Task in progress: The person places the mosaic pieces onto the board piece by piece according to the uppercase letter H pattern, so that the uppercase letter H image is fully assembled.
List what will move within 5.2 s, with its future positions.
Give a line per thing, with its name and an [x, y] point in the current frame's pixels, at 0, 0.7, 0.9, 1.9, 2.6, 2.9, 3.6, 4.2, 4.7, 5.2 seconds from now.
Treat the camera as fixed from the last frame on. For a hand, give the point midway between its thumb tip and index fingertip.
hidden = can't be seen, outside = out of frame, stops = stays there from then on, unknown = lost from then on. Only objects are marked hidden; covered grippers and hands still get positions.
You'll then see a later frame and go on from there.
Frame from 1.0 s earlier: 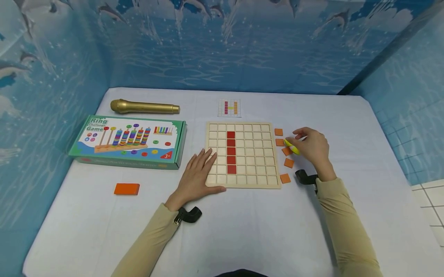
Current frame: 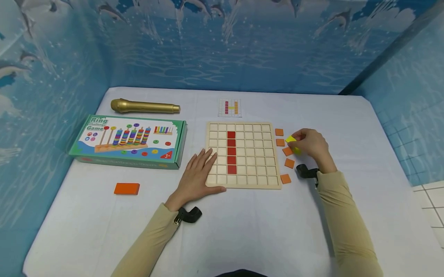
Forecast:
yellow square tile: [291, 139] [291, 136] [290, 134] [245, 147] [241, 152] stops
right hand: [298, 141] [298, 137] [296, 135] [254, 149] [250, 150] [250, 150] [253, 149] [293, 135] [305, 147] [306, 151]

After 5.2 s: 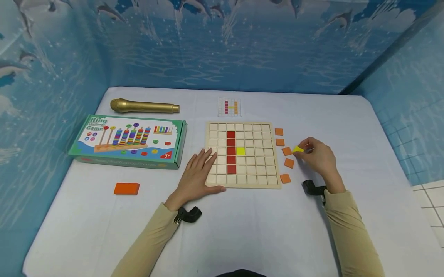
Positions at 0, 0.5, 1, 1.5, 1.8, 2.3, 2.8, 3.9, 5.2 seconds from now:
yellow square tile: [298, 149] [285, 146] [256, 148] [250, 152] stops
orange square tile: [279, 132] [279, 132] [279, 132] [279, 132] [279, 132] [279, 132] [279, 132] [278, 132] [266, 133]
right hand: [305, 151] [292, 148] [266, 148] [259, 150] [259, 152] [259, 152] [261, 148] [286, 130] [273, 134]

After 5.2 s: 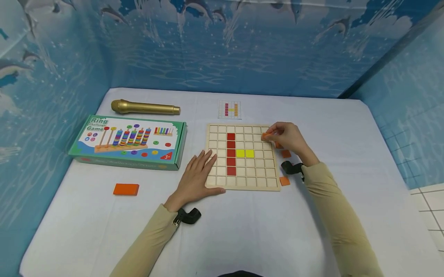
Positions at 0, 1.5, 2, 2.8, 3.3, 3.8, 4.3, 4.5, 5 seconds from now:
orange square tile: [266, 135] [257, 137] stops
orange square tile: [278, 146] hidden hidden [279, 144] [281, 144] [276, 143] [261, 145] [259, 145] [257, 146]
right hand: [273, 136] [266, 137] [270, 134] [284, 143] [286, 145] [281, 143] [269, 143] stops

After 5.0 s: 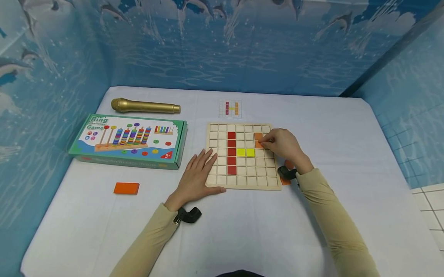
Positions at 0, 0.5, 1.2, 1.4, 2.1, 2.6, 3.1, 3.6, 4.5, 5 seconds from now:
orange square tile: [286, 153] [286, 153] [286, 153] [286, 153] [286, 153] [286, 152] [288, 153] [272, 150] [260, 153] [259, 153]
right hand: [268, 143] [267, 145] [276, 139] [282, 138] [291, 147] [293, 152] [294, 154] [278, 151] [268, 151] [268, 152]

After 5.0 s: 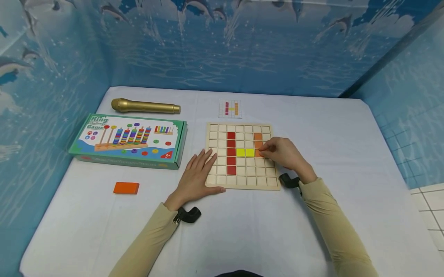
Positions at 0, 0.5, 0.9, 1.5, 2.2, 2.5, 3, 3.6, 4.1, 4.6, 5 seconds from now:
orange square tile: [288, 165] [288, 165] [288, 165] [289, 163] [289, 164] [277, 161] [263, 160] stops
right hand: [267, 153] [277, 145] [290, 149] [293, 163] [293, 165] [283, 162] [268, 161] [267, 160] [268, 162] [268, 163] [277, 158]

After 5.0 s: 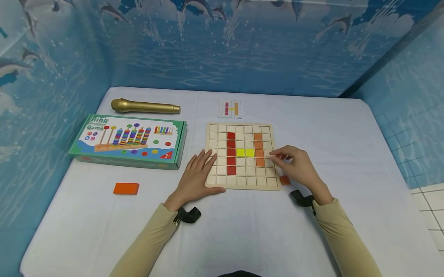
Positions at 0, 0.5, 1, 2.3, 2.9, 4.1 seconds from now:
orange square tile: [284, 180] [284, 180] [284, 180] [271, 171] [263, 171] [261, 171]
right hand: [278, 158] [288, 171] [291, 182] [276, 173] [267, 173] [269, 172]

